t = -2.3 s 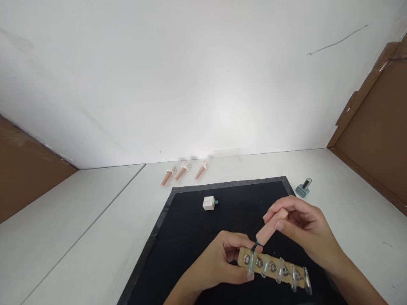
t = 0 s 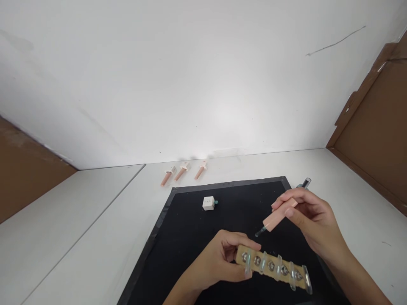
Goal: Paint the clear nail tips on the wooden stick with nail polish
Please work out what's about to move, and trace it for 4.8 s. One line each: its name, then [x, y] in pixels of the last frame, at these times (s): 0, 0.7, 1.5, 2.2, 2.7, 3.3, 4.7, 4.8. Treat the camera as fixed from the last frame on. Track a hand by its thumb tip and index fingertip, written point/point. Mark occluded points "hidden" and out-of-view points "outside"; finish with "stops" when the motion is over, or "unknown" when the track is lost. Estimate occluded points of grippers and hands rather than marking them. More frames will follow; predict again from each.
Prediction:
pink nail polish brush cap: [279, 216] [279, 216] [280, 224] [275, 224] [277, 220] [277, 230] [277, 224] [281, 223]
left hand: [255, 278]/[263, 252] [255, 269]/[260, 250] [259, 275]/[265, 249] [256, 275]/[263, 249] stops
right hand: [282, 205]/[280, 201] [277, 195]/[282, 208] [271, 202]/[283, 215] [277, 210]/[272, 205] [280, 208]/[273, 204] [281, 215]/[275, 210] [280, 214]/[274, 209] [283, 212]/[278, 207]

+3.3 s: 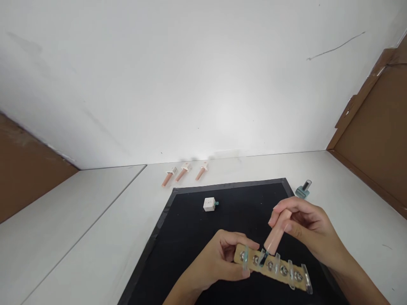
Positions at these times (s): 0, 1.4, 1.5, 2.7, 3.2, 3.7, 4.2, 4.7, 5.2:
wooden stick with clear nail tips: [272, 267] [271, 263] [271, 264] [270, 267] [269, 262] [265, 244] stops
pink nail polish brush cap: [277, 233] [276, 227] [281, 226] [282, 224] [292, 213] [284, 217] [281, 220] [285, 216] [285, 221]
left hand: [255, 277]/[261, 253] [255, 275]/[262, 250] [255, 275]/[261, 251] [252, 280]/[260, 252] [251, 278]/[259, 249] [254, 253]/[257, 234] [256, 257]/[260, 237] stops
right hand: [280, 218]/[275, 213] [279, 217]/[274, 212] [282, 216]/[277, 210] [285, 211]/[279, 207] [296, 196]/[290, 195] [277, 197]/[283, 208] [272, 199]/[281, 210] [277, 198]/[287, 211] [276, 200]/[287, 215]

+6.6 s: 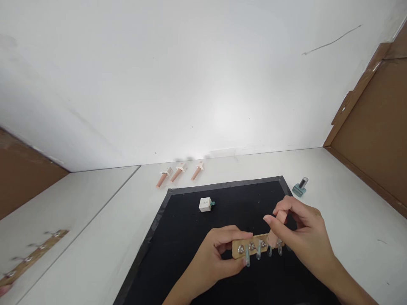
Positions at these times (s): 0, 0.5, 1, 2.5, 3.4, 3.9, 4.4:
wooden stick with clear nail tips: [261, 244] [262, 244] [261, 246] [257, 258] [261, 252] [263, 253] [262, 255]
pink nail polish brush cap: [277, 230] [279, 226] [285, 217] [290, 225] [283, 237] [285, 226] [288, 225]
left hand: [245, 262]/[257, 239] [246, 262]/[259, 240] [247, 262]/[255, 239] [235, 274]/[245, 245] [243, 266]/[249, 239] [248, 266]/[254, 242] [247, 269]/[254, 244]
right hand: [267, 212]/[281, 229] [272, 209]/[284, 227] [279, 202]/[288, 211] [286, 202]/[292, 215] [273, 216]/[288, 229] [276, 209]/[288, 222] [279, 205]/[290, 218]

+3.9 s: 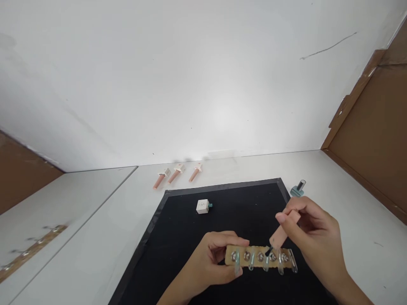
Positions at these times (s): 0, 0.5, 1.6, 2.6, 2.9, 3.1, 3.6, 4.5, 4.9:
wooden stick with clear nail tips: [261, 258] [260, 261] [267, 266] stops
pink nail polish brush cap: [284, 230] [286, 230] [274, 239] [273, 229] [270, 235] [271, 234] [273, 233] [276, 222] [277, 232]
left hand: [246, 272]/[252, 247] [244, 274]/[252, 249] [251, 279]/[259, 253] [248, 277]/[255, 254] [252, 278]/[258, 254] [251, 278]/[257, 254] [249, 278]/[256, 252] stops
right hand: [274, 213]/[286, 227] [277, 209]/[288, 223] [263, 218]/[276, 231] [270, 216]/[273, 215] [270, 221]/[267, 219] [272, 220]/[268, 222] [275, 221]/[270, 222] [281, 212]/[275, 219] [283, 219]/[278, 224]

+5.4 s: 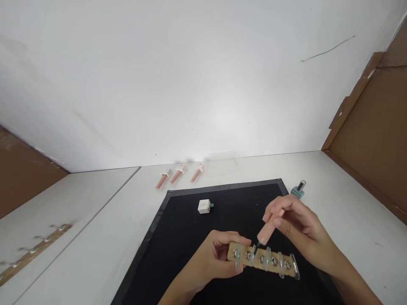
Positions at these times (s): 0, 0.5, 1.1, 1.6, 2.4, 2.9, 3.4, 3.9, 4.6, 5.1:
wooden stick with clear nail tips: [263, 259] [262, 259] [261, 260] [260, 253] [252, 252] stops
pink nail polish brush cap: [270, 227] [277, 226] [282, 218] [282, 200] [280, 204] [269, 206] [260, 210] [253, 220] [247, 232] [260, 211]
white square nail polish bottle: [204, 206] [204, 206] [204, 206] [204, 206] [204, 206] [204, 206] [214, 213] [222, 225] [223, 232] [219, 225]
left hand: [246, 271]/[253, 249] [246, 270]/[252, 246] [244, 271]/[250, 248] [251, 265]/[252, 243] [229, 263]/[239, 244] [208, 219]/[202, 200] [214, 218]/[214, 208] [229, 234]/[227, 219] [231, 245]/[229, 228] [226, 234]/[223, 218]
right hand: [276, 214]/[274, 223] [279, 210]/[276, 218] [288, 203]/[286, 209] [288, 190]/[286, 192] [284, 191]/[284, 193] [272, 196]/[278, 189] [265, 203]/[269, 197] [258, 220]/[255, 215] [252, 232]/[243, 230] [266, 207]/[272, 207]

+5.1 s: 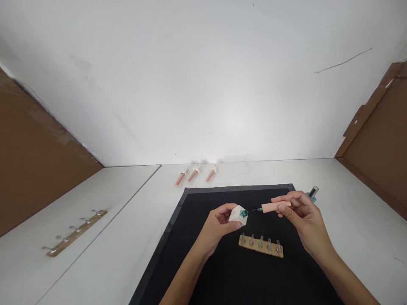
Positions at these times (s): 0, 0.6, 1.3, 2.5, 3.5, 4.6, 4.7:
pink nail polish brush cap: [275, 206] [281, 210] [284, 205] [263, 216] [284, 199] [288, 203] [289, 201]
white square nail polish bottle: [238, 216] [235, 217] [238, 215] [246, 219] [234, 214] stops
left hand: [244, 223]/[241, 211] [237, 222]/[237, 214] [233, 233]/[238, 226] [252, 225]/[251, 218] [237, 217]/[237, 211] [242, 245]/[244, 240] [242, 242]/[245, 237]
right hand: [280, 203]/[285, 203] [287, 198]/[290, 202] [288, 193]/[285, 193] [269, 216]/[262, 220] [290, 193]/[296, 198] [294, 191]/[296, 199] [294, 191]/[296, 197]

